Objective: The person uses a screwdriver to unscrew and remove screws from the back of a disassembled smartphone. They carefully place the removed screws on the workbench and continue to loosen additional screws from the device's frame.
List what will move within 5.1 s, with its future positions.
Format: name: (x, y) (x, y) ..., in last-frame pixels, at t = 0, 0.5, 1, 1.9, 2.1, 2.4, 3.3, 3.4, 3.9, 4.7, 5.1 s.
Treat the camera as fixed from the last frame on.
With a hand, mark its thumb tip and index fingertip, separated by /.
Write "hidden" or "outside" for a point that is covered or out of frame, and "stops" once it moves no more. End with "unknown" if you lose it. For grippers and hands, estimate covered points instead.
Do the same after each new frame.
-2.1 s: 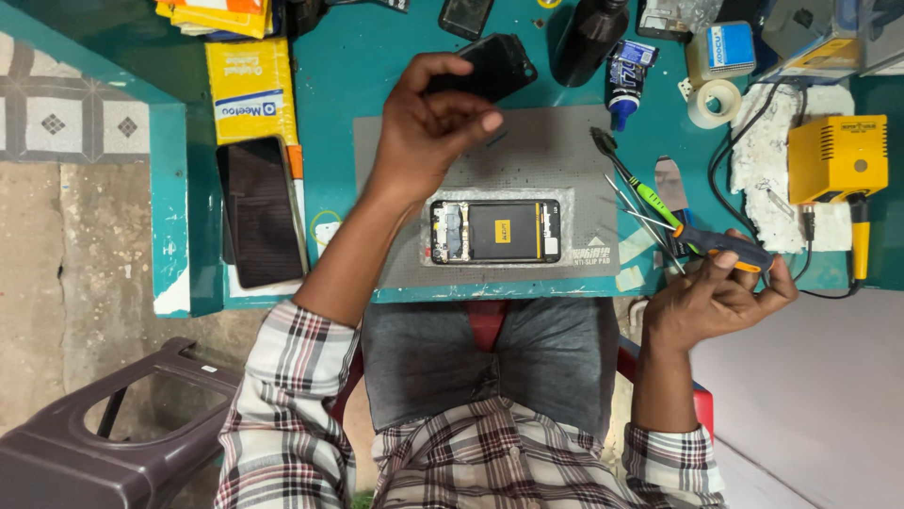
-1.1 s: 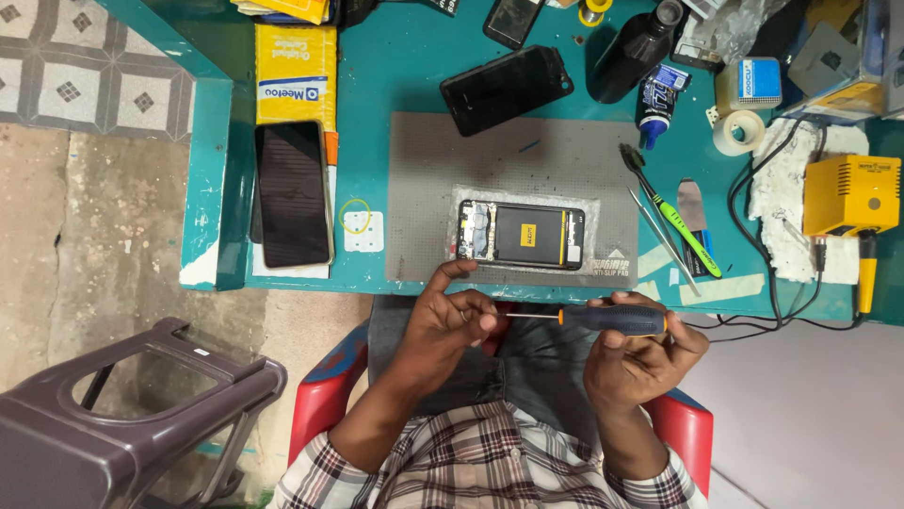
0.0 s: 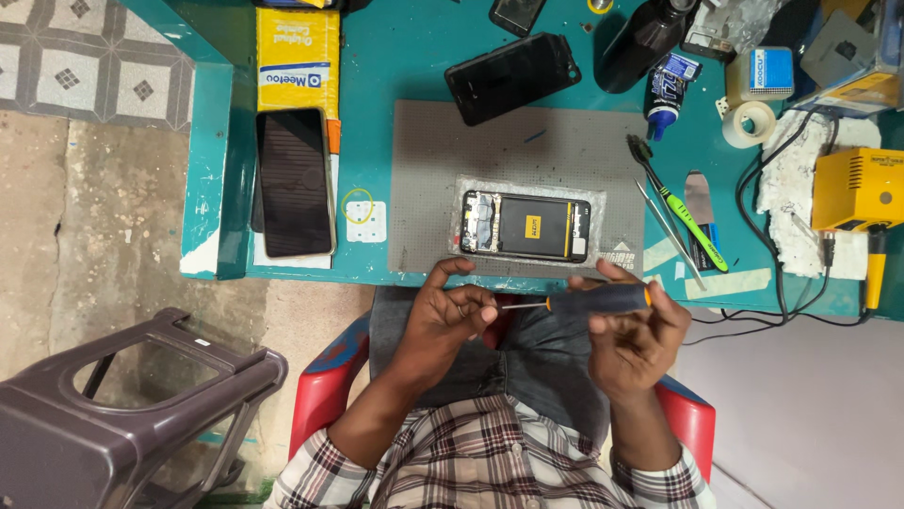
grey and orange screwdriver: (586, 301) (560, 260) (523, 244) (518, 240) (518, 238) (517, 237) (523, 230) (523, 233) (521, 231) (525, 233) (515, 232)
left hand: (490, 313)/(475, 265) (489, 273)/(461, 244) (486, 263)/(476, 230) (484, 260)/(463, 225) (483, 259)/(462, 224) (483, 258)/(460, 222) (483, 257)/(459, 219) (483, 257)/(458, 221) (483, 270)/(475, 238) stops
right hand: (594, 320)/(654, 290) (542, 274)/(592, 240) (510, 258)/(541, 234) (504, 257)/(531, 229) (504, 256)/(532, 224) (508, 256)/(526, 221) (515, 252)/(534, 212) (511, 256)/(531, 218) (506, 255)/(536, 223) (506, 254)/(536, 222) (503, 258)/(524, 225)

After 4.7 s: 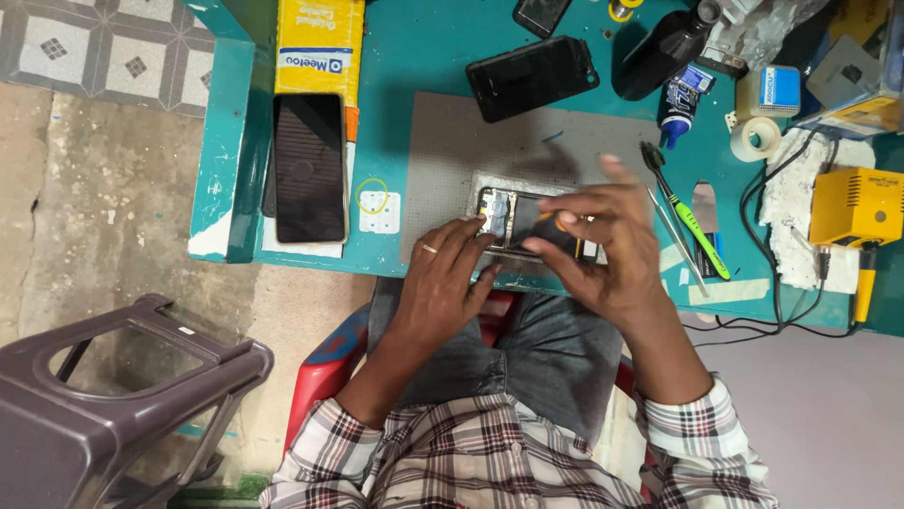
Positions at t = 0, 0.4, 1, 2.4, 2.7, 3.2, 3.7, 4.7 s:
left hand: (495, 265)/(490, 235) (495, 266)/(490, 236) (495, 266)/(488, 237) (496, 268)/(494, 236) (495, 273)/(495, 246) (506, 280)/(499, 245) (511, 285)/(497, 246) (511, 287)/(497, 247)
right hand: (526, 250)/(563, 218) (523, 253)/(551, 221) (519, 259)/(549, 226) (531, 252)/(552, 222) (529, 248)/(561, 237) (526, 263)/(553, 241) (522, 257)/(549, 237) (520, 250)/(549, 234)

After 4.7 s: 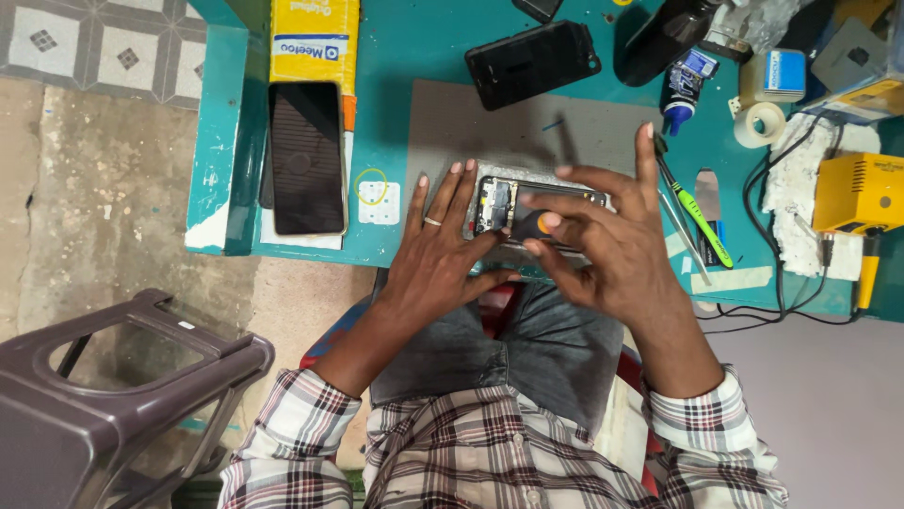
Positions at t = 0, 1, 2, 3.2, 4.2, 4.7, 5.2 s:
grey and orange screwdriver: (537, 226) (696, 206) (584, 243) (565, 241) (547, 223) (539, 224) (527, 237)
right hand: (520, 241)/(550, 225) (729, 214)/(778, 215) (581, 256)/(633, 251) (557, 258)/(605, 253) (550, 236)/(563, 232) (535, 250)/(547, 227) (511, 260)/(539, 251)

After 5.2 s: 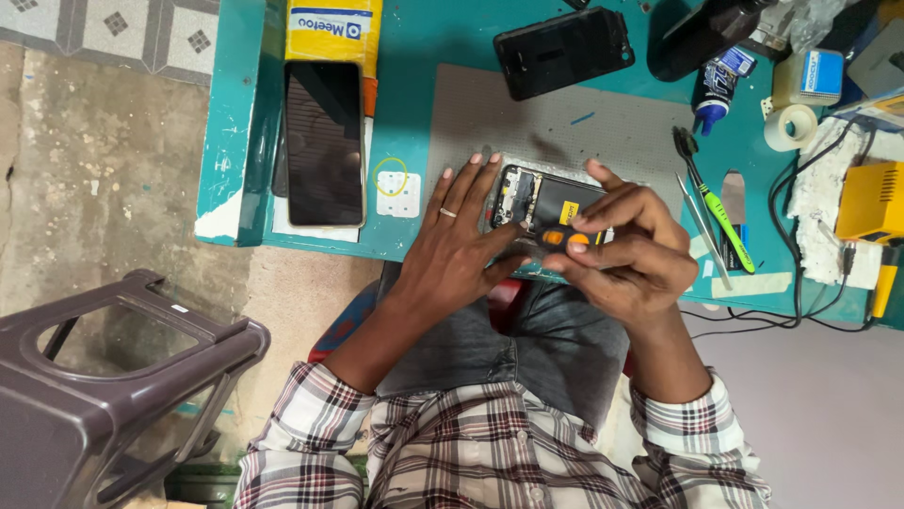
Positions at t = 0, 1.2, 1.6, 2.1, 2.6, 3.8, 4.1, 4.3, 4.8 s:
grey and orange screwdriver: (562, 239) (575, 224) (587, 230) (592, 208) (555, 239) (652, 160) (645, 161) (651, 165) (659, 215)
left hand: (522, 264)/(519, 229) (524, 264)/(516, 231) (526, 267)/(517, 229) (528, 268)/(520, 225) (527, 270)/(520, 230) (527, 261)/(516, 228) (520, 250)/(512, 223) (519, 250)/(514, 184) (539, 250)/(535, 167)
right hand: (544, 263)/(575, 254) (565, 242)/(596, 208) (570, 253)/(611, 221) (587, 227)/(643, 191) (550, 256)/(561, 204) (637, 168)/(671, 121) (630, 164)/(658, 128) (637, 172)/(657, 136) (641, 204)/(658, 187)

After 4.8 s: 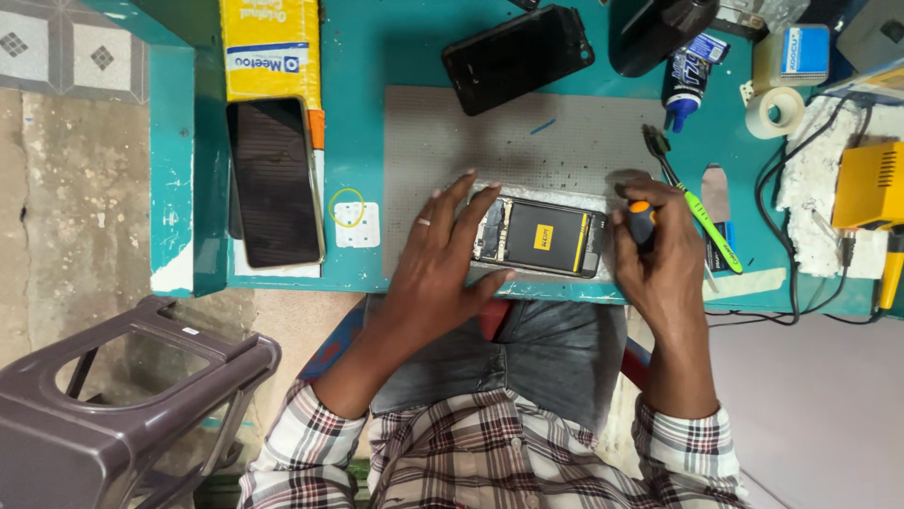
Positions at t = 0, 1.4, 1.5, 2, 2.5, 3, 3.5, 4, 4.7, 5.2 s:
grey and orange screwdriver: (640, 225) (705, 255) (702, 284) (632, 329) (625, 331) (615, 311) (580, 254) (518, 283) (564, 277) (640, 327)
left hand: (509, 272)/(493, 190) (538, 176)/(514, 161) (509, 238)/(479, 209) (503, 331)/(477, 292) (505, 333)/(480, 297) (511, 321)/(481, 289) (484, 274)/(452, 254) (463, 278)/(421, 258) (465, 283)/(421, 261) (510, 326)/(470, 281)
right hand: (621, 213)/(637, 195) (692, 262)/(766, 226) (694, 287)/(788, 273) (623, 347)/(708, 323) (612, 347)/(706, 320) (593, 323)/(695, 301) (560, 280)/(590, 220) (525, 304)/(537, 249) (565, 300)/(596, 233) (615, 330)/(730, 325)

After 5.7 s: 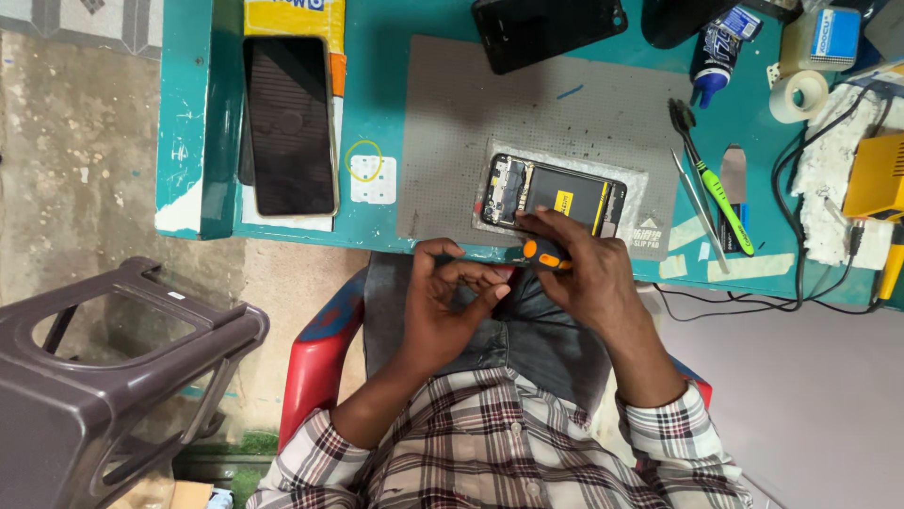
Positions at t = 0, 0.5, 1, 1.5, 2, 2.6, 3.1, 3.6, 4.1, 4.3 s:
grey and orange screwdriver: (544, 254) (545, 259) (674, 284) (672, 327) (660, 322) (654, 225) (658, 168) (646, 229) (633, 302) (631, 305)
left hand: (501, 289)/(461, 254) (501, 286)/(462, 250) (517, 296)/(477, 254) (527, 310)/(485, 254) (527, 307)/(488, 255) (536, 278)/(503, 223) (509, 226)/(505, 202) (535, 286)/(507, 225) (540, 329)/(521, 277) (543, 332)/(524, 277)
right hand: (540, 259)/(547, 207) (540, 258)/(547, 214) (650, 297)/(738, 257) (651, 334)/(777, 326) (637, 335)/(764, 324) (600, 244)/(723, 200) (605, 185)/(715, 136) (598, 240)/(707, 203) (596, 308)/(696, 288) (596, 311)/(691, 290)

